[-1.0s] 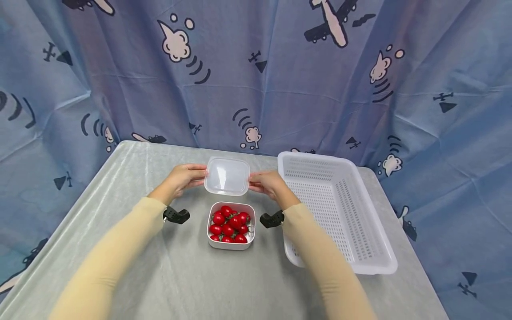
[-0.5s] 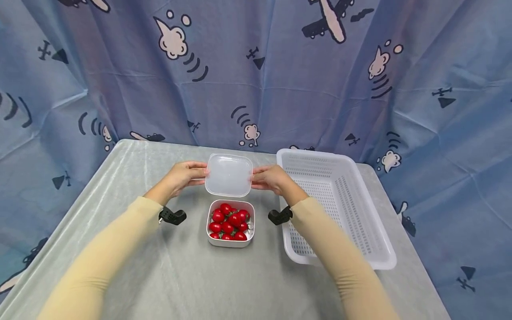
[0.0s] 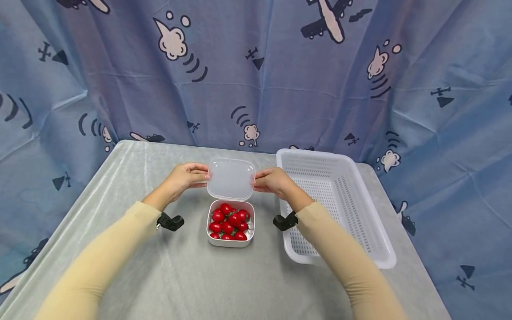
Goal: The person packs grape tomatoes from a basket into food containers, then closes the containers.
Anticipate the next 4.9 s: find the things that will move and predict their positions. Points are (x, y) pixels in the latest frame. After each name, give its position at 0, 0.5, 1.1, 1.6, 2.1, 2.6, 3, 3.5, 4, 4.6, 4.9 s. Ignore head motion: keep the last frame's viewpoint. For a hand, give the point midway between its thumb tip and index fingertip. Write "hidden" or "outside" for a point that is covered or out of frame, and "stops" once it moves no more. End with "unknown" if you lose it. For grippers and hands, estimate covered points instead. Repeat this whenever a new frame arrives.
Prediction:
translucent plastic container lid: (231, 179) (231, 185) (232, 196) (232, 199) (233, 203) (233, 206) (232, 209) (232, 215) (232, 218) stops
left hand: (219, 173) (219, 183) (219, 197) (219, 199) (221, 200) (220, 201) (217, 200) (220, 205) (221, 208) stops
right hand: (260, 182) (261, 189) (261, 201) (263, 202) (264, 204) (264, 208) (264, 209) (262, 218) (263, 221) (260, 226) (260, 226)

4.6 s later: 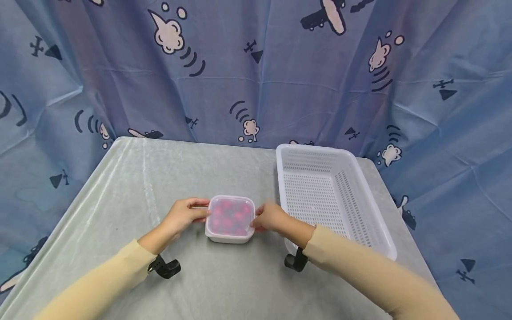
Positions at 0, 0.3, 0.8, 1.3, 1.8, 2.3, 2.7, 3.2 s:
left hand: (220, 206) (220, 207) (219, 207) (218, 213) (217, 216) (218, 199) (220, 201) (210, 196)
right hand: (260, 222) (260, 222) (261, 219) (262, 217) (262, 216) (261, 203) stops

